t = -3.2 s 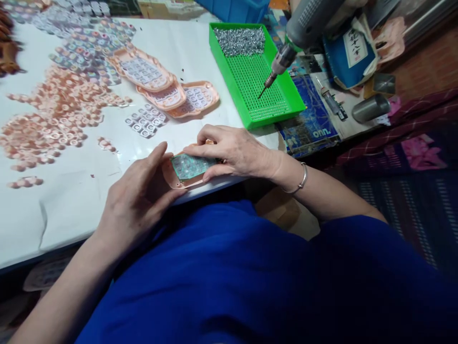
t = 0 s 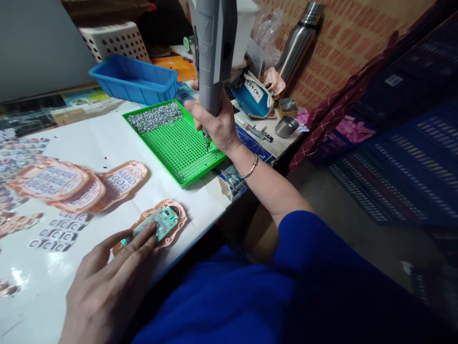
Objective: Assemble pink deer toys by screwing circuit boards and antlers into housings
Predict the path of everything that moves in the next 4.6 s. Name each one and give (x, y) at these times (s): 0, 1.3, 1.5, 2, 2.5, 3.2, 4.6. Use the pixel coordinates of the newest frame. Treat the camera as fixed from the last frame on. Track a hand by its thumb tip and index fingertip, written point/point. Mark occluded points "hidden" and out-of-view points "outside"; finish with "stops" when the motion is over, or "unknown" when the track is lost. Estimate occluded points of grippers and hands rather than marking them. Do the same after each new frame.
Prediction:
grey electric screwdriver: (213, 53) (129, 129) (126, 133) (120, 139) (119, 129) (223, 47) hidden
pink toy housing with green circuit board: (154, 229) (155, 228) (155, 227) (156, 226) (155, 227) (153, 230) (142, 247)
left hand: (140, 258)/(156, 235) (148, 245)/(153, 247) (149, 245)/(153, 248) (149, 246)/(153, 246) (149, 246)/(154, 248) (136, 260)/(154, 239) (136, 249)/(109, 218)
right hand: (185, 82)/(185, 89) (48, 197)/(96, 173) (79, 188)/(97, 169) (46, 192)/(105, 166) (69, 205)/(95, 160) (188, 93)/(197, 93) unknown

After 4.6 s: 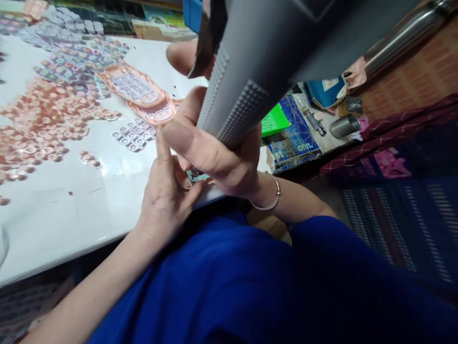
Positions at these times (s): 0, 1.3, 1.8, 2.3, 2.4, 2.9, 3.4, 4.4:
pink toy housing with green circuit board: (198, 176) hidden (165, 176) (158, 178) (158, 178) (158, 178) (158, 178) (173, 174)
brown plastic antlers: hidden hidden hidden hidden hidden outside outside (190, 161)
left hand: (203, 172)/(183, 138) (200, 177)/(188, 140) (153, 191)/(120, 142) outside outside outside unknown

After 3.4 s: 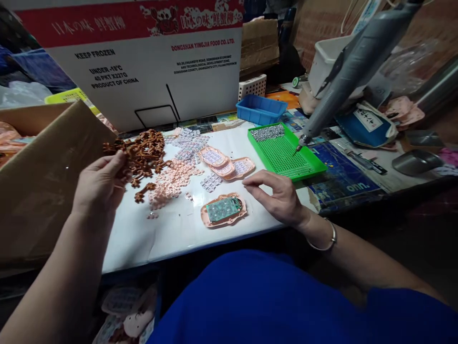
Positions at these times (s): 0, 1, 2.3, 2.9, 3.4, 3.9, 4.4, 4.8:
pink toy housing with green circuit board: (224, 210) (232, 208) (232, 209) (232, 209) (230, 210) (218, 193) (204, 172) (213, 187)
brown plastic antlers: (166, 183) (243, 200) (247, 208) (247, 208) (245, 202) (218, 167) (199, 138) (194, 147)
right hand: (246, 187)/(241, 188) (246, 204)/(248, 205) (241, 196)/(241, 198) (241, 198)/(243, 199) (242, 203)/(246, 202) (233, 201)/(234, 181) (208, 161)/(214, 143) (202, 158)/(208, 148)

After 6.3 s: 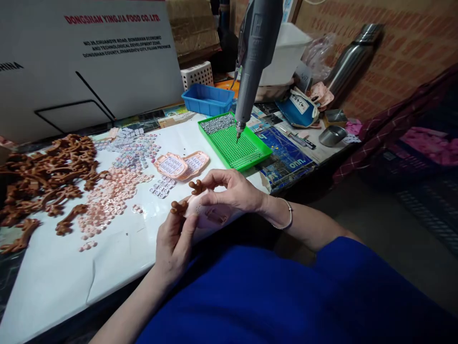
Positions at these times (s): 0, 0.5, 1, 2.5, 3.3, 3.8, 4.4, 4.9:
grey electric screwdriver: (256, 53) (256, 53) (256, 53) (297, 82) (299, 86) (288, 98) (311, 78) (295, 78)
pink toy housing with green circuit board: (204, 213) (202, 216) (178, 209) (228, 202) stops
pink toy back cover: (205, 205) (201, 208) (177, 199) (221, 205) stops
brown plastic antlers: (186, 197) (183, 201) (133, 200) (228, 170) (225, 170) (225, 170) (227, 171) (229, 170)
left hand: (195, 212)/(193, 198) (197, 214)/(190, 201) (164, 208)/(155, 192) (234, 183)/(227, 183) (234, 182)/(228, 179) (234, 180)/(227, 179) (236, 182)/(229, 181) (238, 181)/(229, 181)
right hand: (194, 202)/(197, 193) (194, 206)/(192, 198) (190, 213)/(198, 203) (259, 104)/(258, 107) (227, 129)/(225, 119) (230, 131)/(228, 125) (240, 130)/(244, 124) (257, 103)/(262, 107)

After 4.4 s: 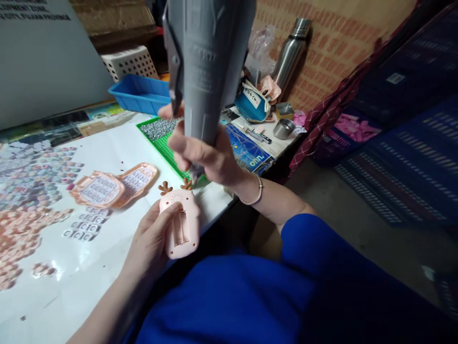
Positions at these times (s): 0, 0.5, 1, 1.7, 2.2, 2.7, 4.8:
grey electric screwdriver: (208, 62) (228, 68) (229, 41) (135, 81) (100, 95) (81, 91) hidden
pink toy housing with green circuit board: (180, 226) (181, 224) (179, 232) (176, 232) (175, 233) (178, 235) (143, 222)
pink toy back cover: (180, 224) (181, 222) (179, 229) (175, 229) (175, 230) (178, 232) (142, 216)
brown plastic antlers: (175, 186) (176, 186) (173, 192) (159, 195) (157, 197) hidden (109, 202)
left hand: (185, 200)/(182, 196) (187, 200)/(182, 196) (185, 209)/(180, 200) (176, 209)/(177, 198) (175, 210)/(176, 200) (179, 212)/(180, 205) (160, 221)/(146, 194)
right hand: (157, 144)/(171, 131) (197, 99)/(208, 104) (192, 85)/(204, 94) (68, 159)/(104, 123) (33, 174)/(83, 142) (69, 194)/(100, 172) unknown

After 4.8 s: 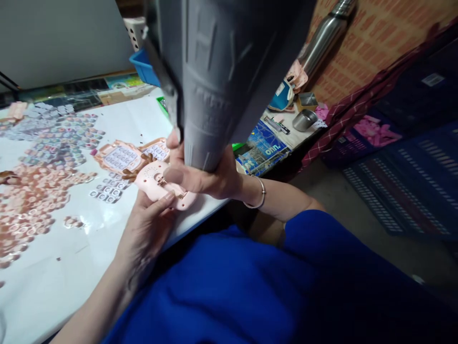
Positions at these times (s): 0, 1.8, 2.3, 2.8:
grey electric screwdriver: hidden (202, 43) (190, 91) outside
pink toy housing with green circuit board: (166, 191) (167, 188) (158, 183) (141, 217)
pink toy back cover: (166, 186) (167, 182) (156, 177) (140, 210)
brown plastic antlers: (137, 167) (137, 165) (141, 162) (167, 184)
left hand: (184, 191)/(168, 167) (182, 186)/(168, 162) (182, 189)/(174, 166) (148, 227)/(136, 214)

